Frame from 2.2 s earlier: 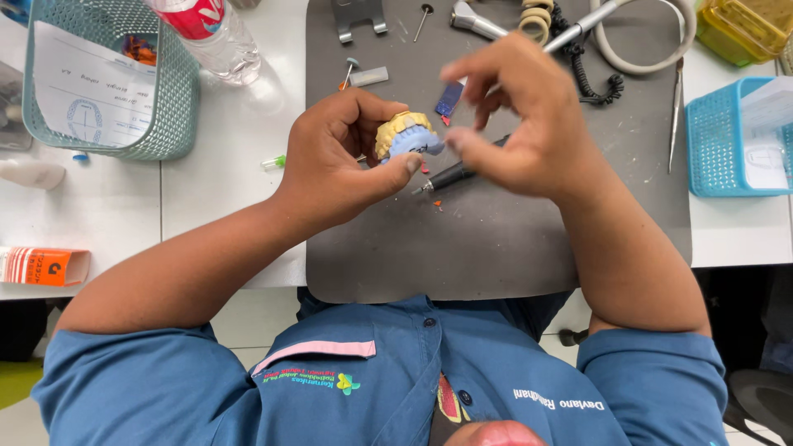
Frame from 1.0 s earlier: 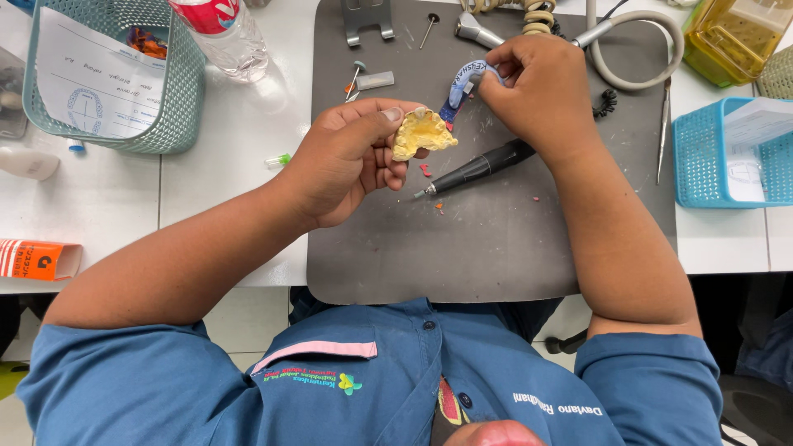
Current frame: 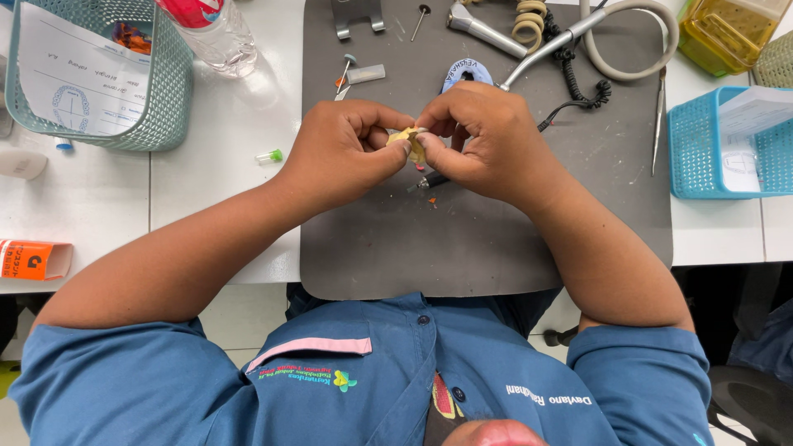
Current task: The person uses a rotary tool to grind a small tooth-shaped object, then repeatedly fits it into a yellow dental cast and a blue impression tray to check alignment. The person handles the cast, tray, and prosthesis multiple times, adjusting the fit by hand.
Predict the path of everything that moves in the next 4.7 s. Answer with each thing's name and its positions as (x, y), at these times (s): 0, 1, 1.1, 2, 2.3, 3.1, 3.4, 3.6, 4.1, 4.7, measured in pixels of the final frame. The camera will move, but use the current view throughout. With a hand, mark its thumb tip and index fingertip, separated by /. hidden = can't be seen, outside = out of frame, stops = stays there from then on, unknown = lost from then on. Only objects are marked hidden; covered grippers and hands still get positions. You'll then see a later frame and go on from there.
yellow dental cast: (408, 142) (373, 96) stops
small white tooth prosthesis: (416, 131) (428, 149) (429, 149) (399, 151) (415, 163) (429, 182) stops
black rotary handpiece: (440, 177) (440, 177) (440, 177) (455, 135) (485, 128) (479, 169) (476, 169) stops
left hand: (402, 148)/(409, 132) (414, 152)/(422, 136) (413, 156)/(421, 140) (392, 161)/(395, 146) (412, 180)/(408, 158) (428, 190)/(418, 171) stops
right hand: (425, 138)/(426, 125) (431, 154)/(427, 137) (431, 152)/(425, 133) (458, 148)/(450, 128) (469, 152)/(476, 131) (414, 202)/(481, 164) (414, 204)/(481, 167) stops

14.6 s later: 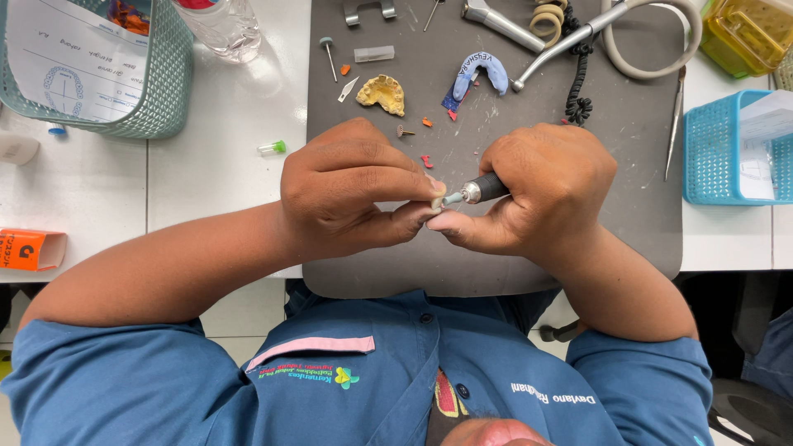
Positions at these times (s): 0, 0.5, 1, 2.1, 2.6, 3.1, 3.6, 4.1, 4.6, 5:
small white tooth prosthesis: (436, 203) (438, 204) (438, 203) (437, 200) (437, 200) (439, 202) (440, 202) (437, 203) (440, 202) (427, 160)
black rotary handpiece: (491, 187) (488, 187) (489, 187) (493, 184) (487, 190) (485, 189) (485, 192) (488, 188) (489, 189) (533, 185)
left hand: (434, 207)/(430, 188) (432, 209)/(434, 188) (431, 210)/(435, 190) (430, 201)/(429, 186) (435, 209)/(428, 189) (435, 209)/(432, 189) (435, 209)/(432, 189) (433, 207)/(429, 190) (435, 205)/(433, 186) (419, 171)/(419, 160)
right hand: (420, 218)/(498, 182) (422, 216)/(496, 181) (422, 216)/(495, 181) (422, 214)/(499, 180) (422, 219)/(496, 185) (423, 218)/(497, 184) (424, 220)/(498, 185) (421, 219)/(497, 180) (422, 215)/(498, 181) (449, 168)/(516, 157)

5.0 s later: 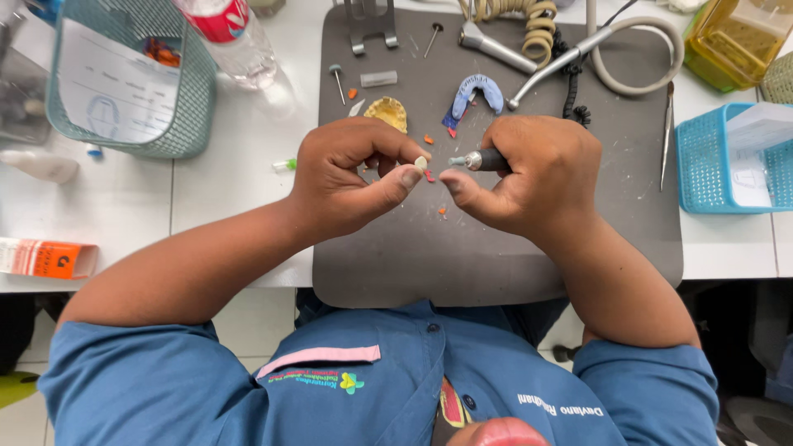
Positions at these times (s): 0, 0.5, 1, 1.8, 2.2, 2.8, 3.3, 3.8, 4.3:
yellow dental cast: (387, 113) (387, 113) (387, 113) hidden hidden (386, 105) (393, 101) (405, 108) (417, 134)
small white tooth prosthesis: (420, 164) (416, 151) (404, 140) (412, 134) (410, 131) (451, 122) (453, 127) (445, 144) (436, 156)
black rotary handpiece: (494, 160) (488, 111) (462, 142) (493, 161) stops
left hand: (413, 173)/(413, 164) (418, 163)/(408, 154) (405, 149)/(393, 139) (410, 133)/(411, 131) (411, 130)/(412, 129) (384, 106)/(383, 68) (388, 116)/(378, 92) (399, 120)/(400, 102) (418, 146)/(416, 129)
right hand: (440, 172)/(499, 162) (487, 126)/(489, 114) (466, 161)/(471, 133) (419, 142)/(420, 129) (418, 141)/(417, 125) (456, 120)/(466, 117) (458, 125)/(463, 119) (448, 151)/(456, 147) (436, 160)/(446, 163)

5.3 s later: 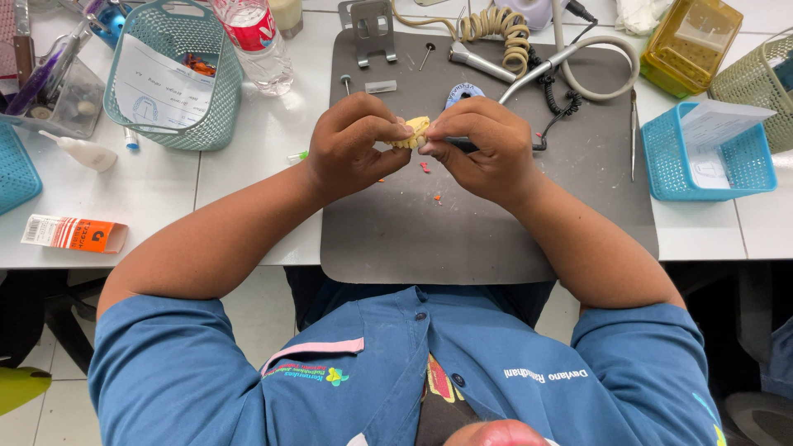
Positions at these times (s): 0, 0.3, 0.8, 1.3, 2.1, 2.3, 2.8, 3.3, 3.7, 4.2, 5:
yellow dental cast: (413, 131) (413, 131) (409, 136) (425, 137) (426, 134) (425, 135) (426, 138) (423, 138) (417, 136) (417, 143) (397, 102)
small white tooth prosthesis: (421, 140) (422, 139) (420, 127) (432, 124) (434, 123) (432, 123) hidden hidden hidden hidden (429, 165)
left hand: (413, 142)/(402, 133) (413, 145)/(403, 136) (416, 136)/(405, 126) (416, 135)/(415, 125) (413, 132)/(413, 122) (414, 132)/(412, 124) (415, 135)/(415, 127) (417, 136)/(411, 131) (414, 138)/(405, 136) (418, 146)/(406, 141) (381, 96)/(385, 81)
right hand: (419, 149)/(432, 132) (420, 148)/(432, 132) (430, 135)/(435, 123) (440, 123)/(446, 120) (440, 121)/(445, 121) (439, 124)/(444, 122) (439, 136)/(442, 125) (430, 134)/(439, 130) (428, 137)/(436, 129) (431, 146)/(432, 136) (553, 84)/(561, 79)

